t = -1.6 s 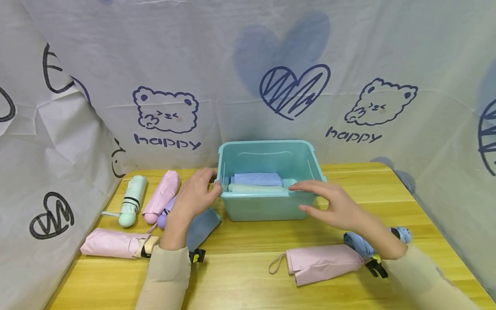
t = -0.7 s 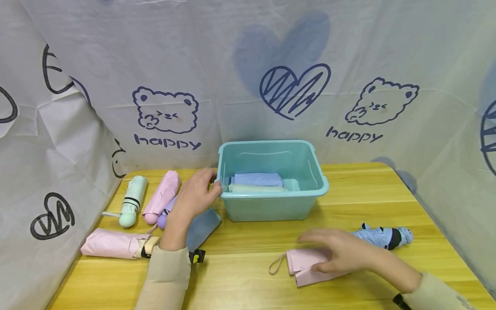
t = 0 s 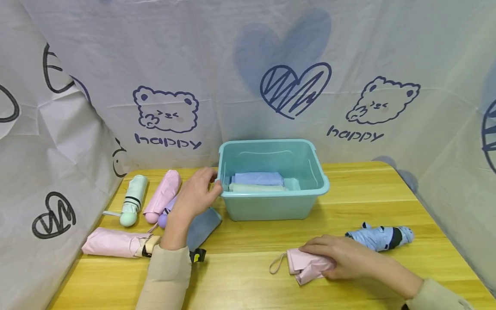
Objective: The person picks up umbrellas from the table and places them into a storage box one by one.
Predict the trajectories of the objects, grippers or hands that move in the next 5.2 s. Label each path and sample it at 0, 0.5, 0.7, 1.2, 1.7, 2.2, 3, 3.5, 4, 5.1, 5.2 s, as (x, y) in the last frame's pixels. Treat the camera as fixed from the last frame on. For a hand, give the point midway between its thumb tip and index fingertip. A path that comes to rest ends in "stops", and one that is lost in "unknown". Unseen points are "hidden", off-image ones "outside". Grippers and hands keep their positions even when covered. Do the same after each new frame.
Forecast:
pink folded umbrella with wrist loop: (319, 263) (316, 259) (313, 254) (304, 238) (305, 223) (307, 203) (300, 170) (296, 166) (290, 169) (288, 179) (288, 179)
right hand: (306, 255) (303, 251) (301, 246) (292, 231) (293, 218) (297, 199) (292, 165) (282, 156) (277, 160) (282, 180) (282, 181)

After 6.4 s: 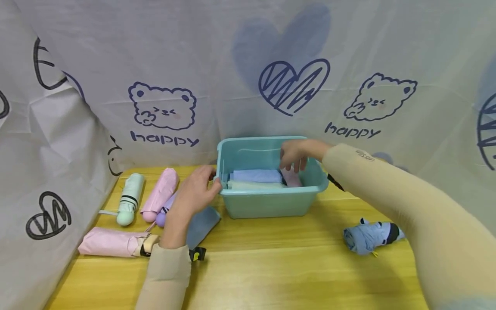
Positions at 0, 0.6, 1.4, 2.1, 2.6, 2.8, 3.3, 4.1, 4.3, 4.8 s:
blue folded umbrella with black patch: (376, 236) (376, 236) (376, 236) (376, 236) (376, 236) (376, 236) (375, 240) (370, 235) (366, 233) (354, 228)
right hand: (278, 166) (285, 145) (307, 153) (329, 173) (337, 206) (340, 219) (352, 235) (350, 229) (346, 228) (333, 223)

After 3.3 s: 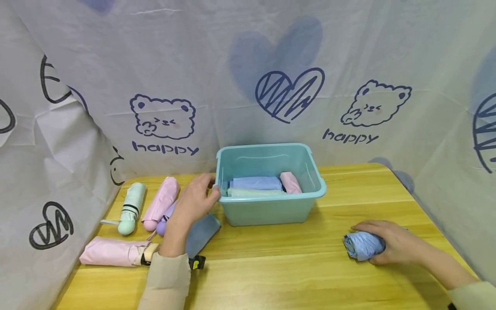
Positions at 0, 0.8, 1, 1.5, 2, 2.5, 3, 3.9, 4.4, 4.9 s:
blue folded umbrella with black patch: (373, 245) (368, 239) (364, 237) (351, 232) (338, 226) (336, 220) (337, 209) (318, 179) (299, 173) (278, 171)
right hand: (353, 240) (350, 235) (346, 233) (333, 228) (321, 223) (321, 217) (322, 206) (304, 179) (288, 174) (270, 171)

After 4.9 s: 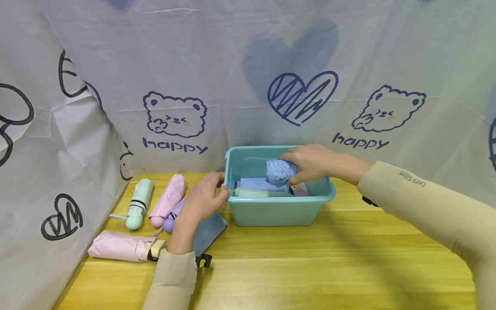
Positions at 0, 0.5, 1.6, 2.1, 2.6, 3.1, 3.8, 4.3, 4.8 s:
blue folded umbrella with black patch: (288, 173) (268, 178) (262, 181) stops
right hand: (280, 173) (260, 175) (252, 182) (253, 175) (261, 166) (279, 162) (310, 164) (324, 173) (323, 180)

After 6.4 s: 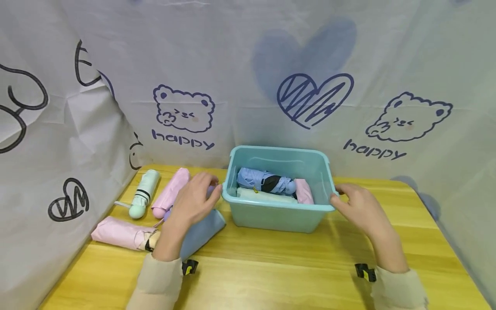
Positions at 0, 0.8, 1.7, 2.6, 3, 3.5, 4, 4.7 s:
plain light blue sleeved umbrella: (199, 234) (199, 234) (200, 234) (194, 209) (199, 193) (221, 178) (244, 173) (266, 182)
left hand: (219, 182) (213, 215) (206, 226) (198, 197) (203, 182) (225, 171) (247, 168) (267, 179)

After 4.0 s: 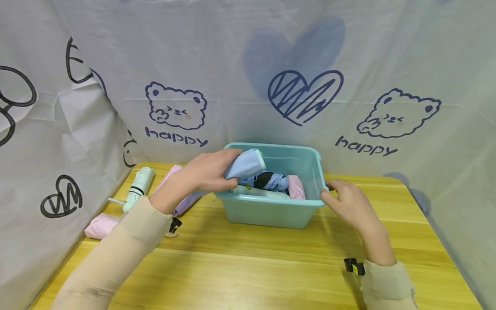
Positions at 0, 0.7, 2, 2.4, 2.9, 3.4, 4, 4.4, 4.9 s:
plain light blue sleeved umbrella: (234, 170) (256, 178) (266, 187) (266, 187) (261, 186) stops
left hand: (239, 165) (259, 175) (267, 186) (266, 185) (272, 174) (271, 169) (248, 147) (220, 147) (202, 160)

